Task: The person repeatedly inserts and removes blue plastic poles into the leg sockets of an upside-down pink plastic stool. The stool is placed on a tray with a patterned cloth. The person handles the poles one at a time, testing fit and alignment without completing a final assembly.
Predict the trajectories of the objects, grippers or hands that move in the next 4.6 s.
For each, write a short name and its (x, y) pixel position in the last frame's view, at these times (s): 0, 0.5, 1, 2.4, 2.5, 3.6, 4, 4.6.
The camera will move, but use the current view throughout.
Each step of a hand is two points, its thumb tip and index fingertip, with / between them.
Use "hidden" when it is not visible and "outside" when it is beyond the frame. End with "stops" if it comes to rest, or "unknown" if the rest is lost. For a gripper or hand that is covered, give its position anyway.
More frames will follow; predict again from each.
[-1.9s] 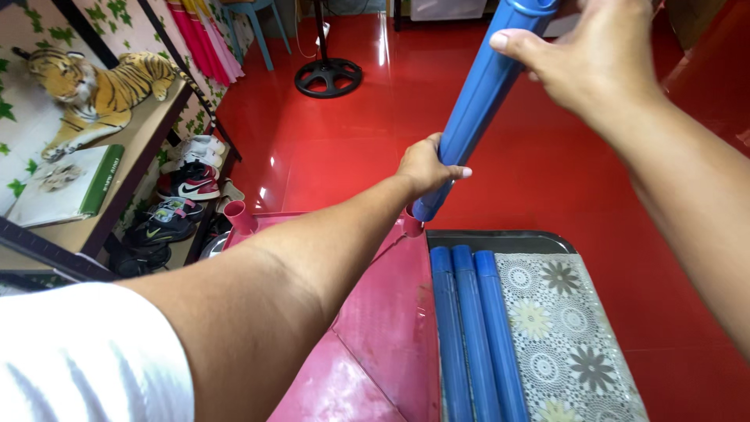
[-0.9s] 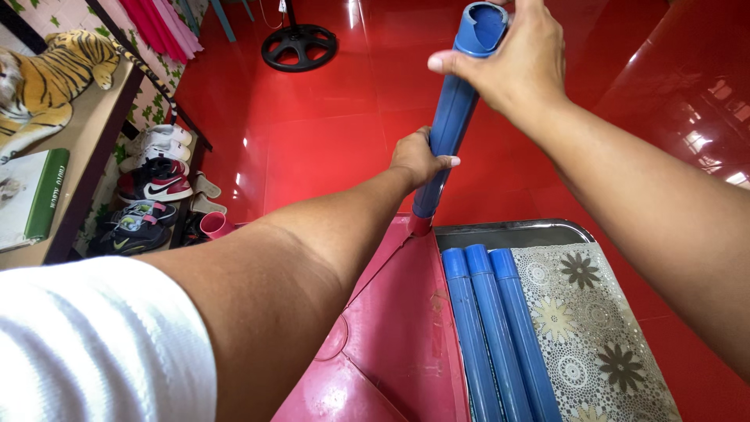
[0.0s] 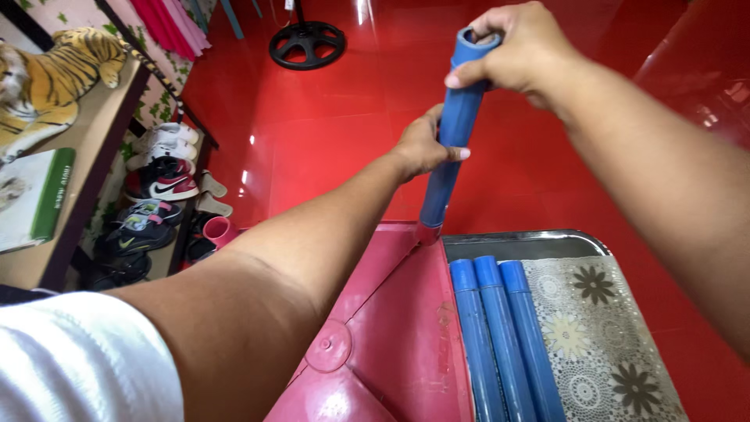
blue plastic pole: (454, 134) (467, 169) stops
blue plastic pole: (532, 346) (532, 346) (532, 346) (532, 346) (542, 356) outside (570, 261) (250, 139)
left hand: (475, 150)/(458, 116) (476, 158)/(430, 104) (485, 261)/(437, 193) outside/(538, 417) outside/(544, 416) outside/(696, 382) outside (262, 337)/(186, 276)
right hand: (458, 84)/(468, 44) (468, 112)/(538, 22) (570, 315)/(619, 240) outside outside outside unknown

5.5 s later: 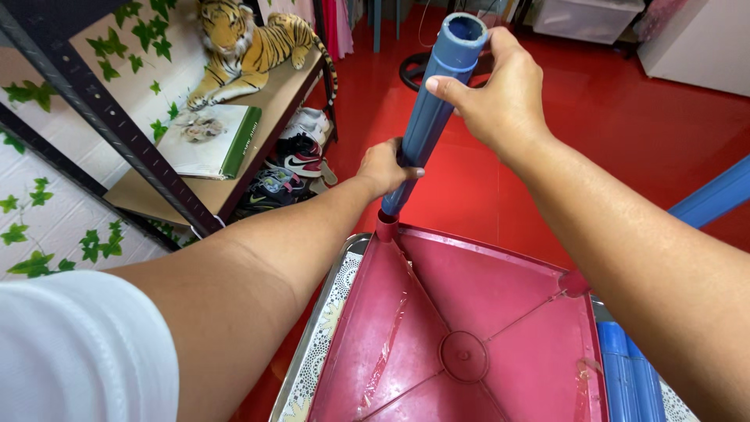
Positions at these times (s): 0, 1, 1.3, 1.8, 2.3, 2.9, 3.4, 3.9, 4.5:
blue plastic pole: (423, 127) (391, 131) (395, 129) (391, 131) (388, 132) (389, 150) stops
blue plastic pole: (648, 384) (648, 384) (648, 384) (648, 384) (648, 384) (648, 384) (648, 384) (648, 384) outside
left hand: (421, 174)/(407, 150) (404, 167)/(388, 138) (407, 169)/(380, 144) (400, 164)/(381, 134) (404, 164)/(372, 134) (426, 247)/(394, 171) (550, 355)/(538, 264) outside/(619, 392) outside
right hand: (433, 83)/(467, 51) (386, 93)/(399, 43) (377, 89)/(416, 62) (385, 108)/(398, 64) (394, 108)/(408, 82) (456, 227)/(487, 155) (606, 389)/(652, 317) outside outside

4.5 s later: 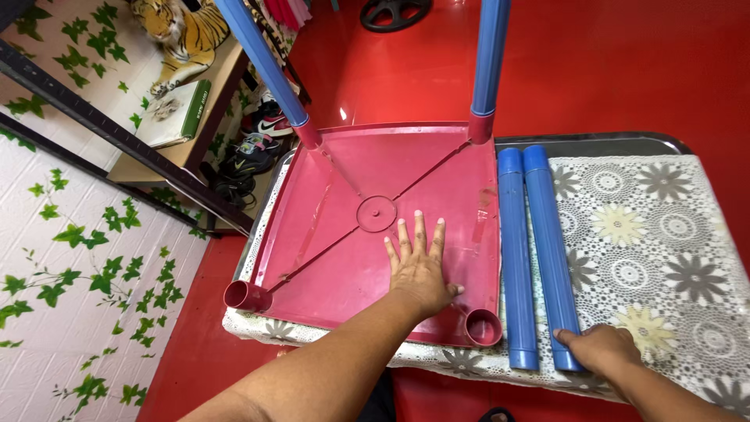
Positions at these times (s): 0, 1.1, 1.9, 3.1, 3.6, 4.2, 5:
blue plastic pole: (551, 256) (347, 90) (159, 218) (141, 238) (141, 236) (141, 253) (141, 253)
left hand: (461, 290)/(439, 219) (330, 191)/(296, 118) (201, 250)/(183, 208) (195, 258)/(172, 222) (190, 250)/(176, 227) (227, 291)/(151, 266) (421, 267)/(368, 196)
right hand: (556, 335)/(575, 362) (328, 70)/(352, 6) (50, 190)/(79, 131) (71, 207)/(71, 159) (78, 208)/(50, 169) (200, 242)/(187, 144) (466, 289)/(485, 204)

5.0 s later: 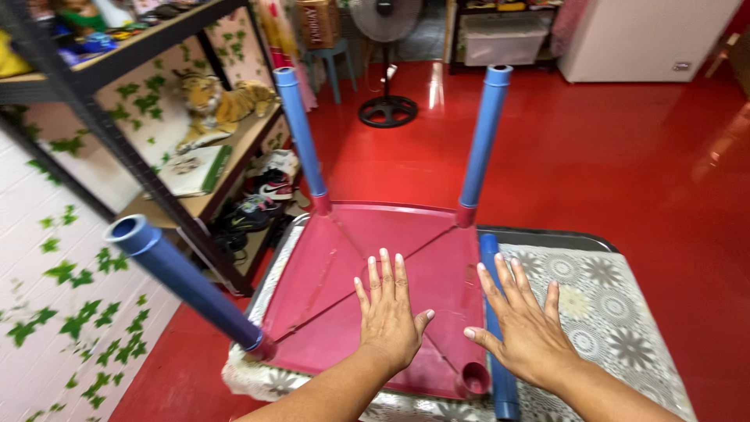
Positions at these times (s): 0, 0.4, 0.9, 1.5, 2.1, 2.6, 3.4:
blue plastic pole: (496, 322) (496, 322) (496, 322) (546, 311) (601, 352) (522, 394) (471, 362)
left hand: (432, 314)/(395, 256) (482, 325)/(457, 265) (476, 366)/(463, 309) (464, 369)/(448, 316) (567, 372)/(588, 298) (535, 390)/(558, 328) (507, 343)/(512, 286)
right hand: (467, 332)/(480, 268) (520, 355)/(533, 300) (504, 414)/(498, 368) (568, 385)/(566, 364) (661, 307)/(677, 277) (585, 342)/(609, 302) (529, 306)/(511, 267)

